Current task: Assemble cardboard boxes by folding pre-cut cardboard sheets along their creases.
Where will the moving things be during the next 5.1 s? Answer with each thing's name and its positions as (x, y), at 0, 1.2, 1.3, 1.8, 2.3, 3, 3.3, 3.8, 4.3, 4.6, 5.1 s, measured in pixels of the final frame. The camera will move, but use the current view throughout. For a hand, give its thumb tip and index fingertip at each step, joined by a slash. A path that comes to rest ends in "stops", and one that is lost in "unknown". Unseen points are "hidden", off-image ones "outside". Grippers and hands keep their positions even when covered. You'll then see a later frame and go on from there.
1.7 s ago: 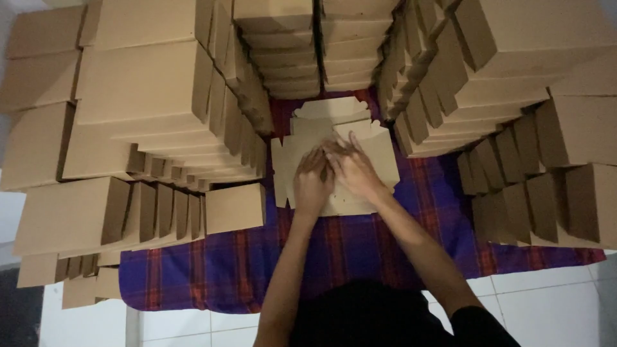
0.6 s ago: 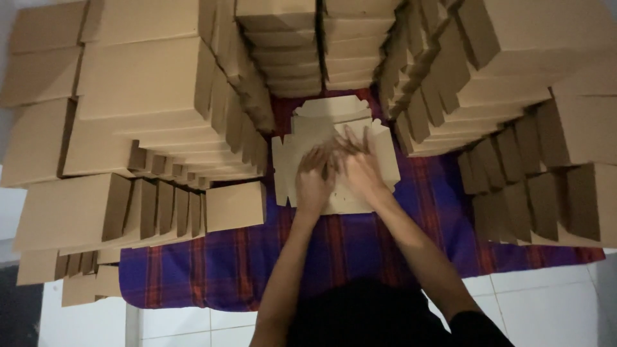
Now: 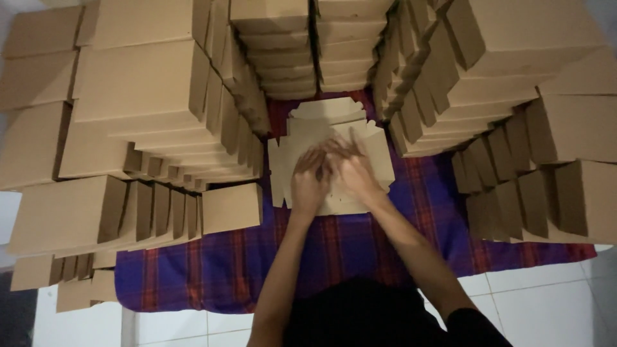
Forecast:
left hand: (327, 164)/(325, 150) (334, 159)/(316, 183) (338, 152)/(318, 167) (343, 155)/(324, 146) (343, 159)/(333, 148) (331, 141)/(326, 150) (333, 152)/(330, 157) (325, 148)/(323, 156) (333, 152)/(330, 164) (330, 159)/(327, 153) (322, 165)/(315, 149)
right hand: (328, 156)/(324, 148) (333, 169)/(331, 161) (333, 168)/(332, 160) (330, 166)/(333, 163) (329, 166)/(333, 162) (331, 168)/(330, 160) (331, 169)/(332, 162) (332, 165)/(334, 162) (332, 168)/(333, 162) (333, 168)/(332, 162) (364, 166)/(361, 159)

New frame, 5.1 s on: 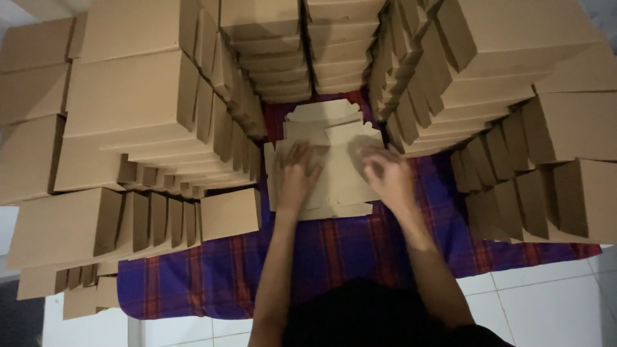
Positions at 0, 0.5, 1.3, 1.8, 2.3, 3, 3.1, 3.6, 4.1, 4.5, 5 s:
pre-cut brown cardboard sheet: (328, 172) (328, 170) (347, 163) (343, 164) (344, 164) (344, 169) stops
left hand: (322, 164)/(313, 148) (321, 165)/(319, 147) (312, 151)/(308, 135) (302, 145)/(302, 133) (304, 150)/(306, 139) (315, 165)/(313, 148) (319, 166)/(311, 150) (314, 165)/(313, 148) (312, 163)/(311, 147) stops
right hand: (364, 163)/(360, 156) (379, 181)/(382, 179) (356, 169)/(349, 159) (331, 138)/(334, 130) (335, 143)/(337, 135) (318, 152)/(320, 146) (305, 154)/(307, 149) (335, 155)/(340, 169) (330, 152)/(334, 148) (318, 152)/(318, 147) (303, 152)/(303, 148)

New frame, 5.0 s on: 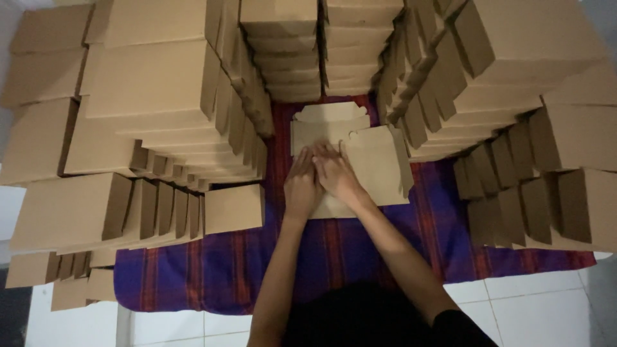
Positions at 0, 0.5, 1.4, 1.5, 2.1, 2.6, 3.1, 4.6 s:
left hand: (319, 167)/(315, 152) (319, 166)/(316, 151) (322, 168)/(318, 152) (320, 168)/(318, 150) (320, 166)/(317, 152) (322, 168)/(318, 152) (321, 168)/(318, 151) (364, 155)/(352, 148)
right hand: (311, 155)/(310, 151) (339, 167)/(337, 137) (322, 172)/(328, 162) (343, 156)/(343, 148) (334, 161)/(338, 155) (325, 166)/(324, 156) (337, 169)/(335, 151) (348, 175)/(349, 158)

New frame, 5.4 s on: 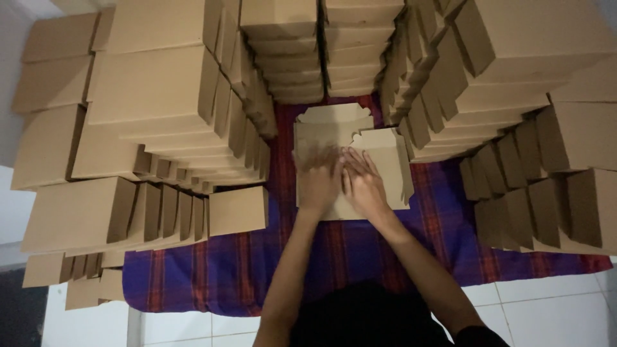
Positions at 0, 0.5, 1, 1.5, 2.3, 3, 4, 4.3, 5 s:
pre-cut brown cardboard sheet: (353, 175) (354, 174) (355, 174) (355, 175) (353, 177) (353, 175) (351, 178) (348, 181) (366, 172)
left hand: (350, 148)/(339, 154) (357, 154)/(345, 147) (342, 160)/(334, 157) (331, 160)/(318, 153) (333, 164)/(322, 171) (323, 172)/(302, 145) (295, 168)/(290, 147) (290, 167)/(285, 147) (324, 161)/(324, 144)
right hand: (343, 169)/(342, 159) (346, 172)/(344, 159) (344, 169)/(342, 158) (343, 168)/(340, 156) (344, 167)/(337, 157) (339, 156)/(340, 150) (404, 194)/(411, 190) (401, 193)/(399, 188) (420, 192)/(423, 180)

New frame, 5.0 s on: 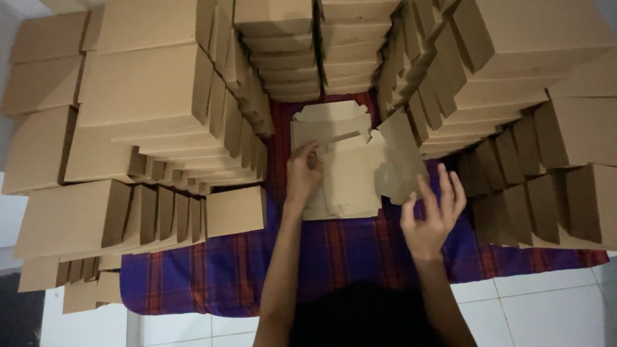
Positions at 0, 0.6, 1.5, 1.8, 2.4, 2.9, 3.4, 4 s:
left hand: (319, 160)/(319, 142) (320, 158)/(319, 146) (327, 173)/(328, 163) stops
right hand: (415, 190)/(418, 178) (338, 160)/(333, 146) (319, 156)/(316, 153) (327, 155)/(325, 150) (326, 156)/(321, 151) (320, 159)/(317, 153) (324, 160)/(321, 154) (330, 153)/(327, 145)

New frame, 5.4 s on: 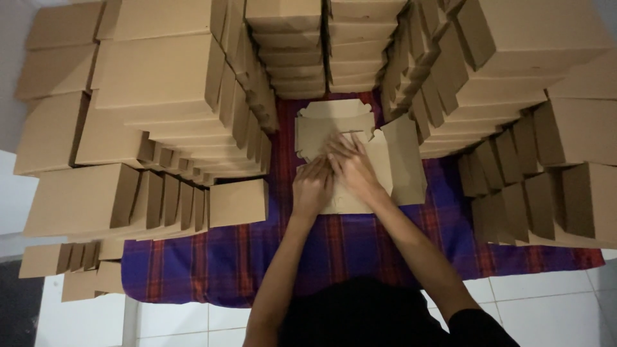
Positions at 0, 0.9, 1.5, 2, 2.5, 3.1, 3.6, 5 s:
left hand: (328, 172)/(330, 163) (326, 163)/(330, 161) (337, 160)/(320, 151) (338, 165)/(322, 155) (346, 157)/(333, 155) (349, 157)/(338, 150) (350, 147)/(342, 144) (345, 161)/(326, 180)
right hand: (329, 155)/(327, 152) (329, 165)/(330, 159) (332, 169)/(336, 161) (329, 166)/(334, 160) (331, 167)/(336, 159) stops

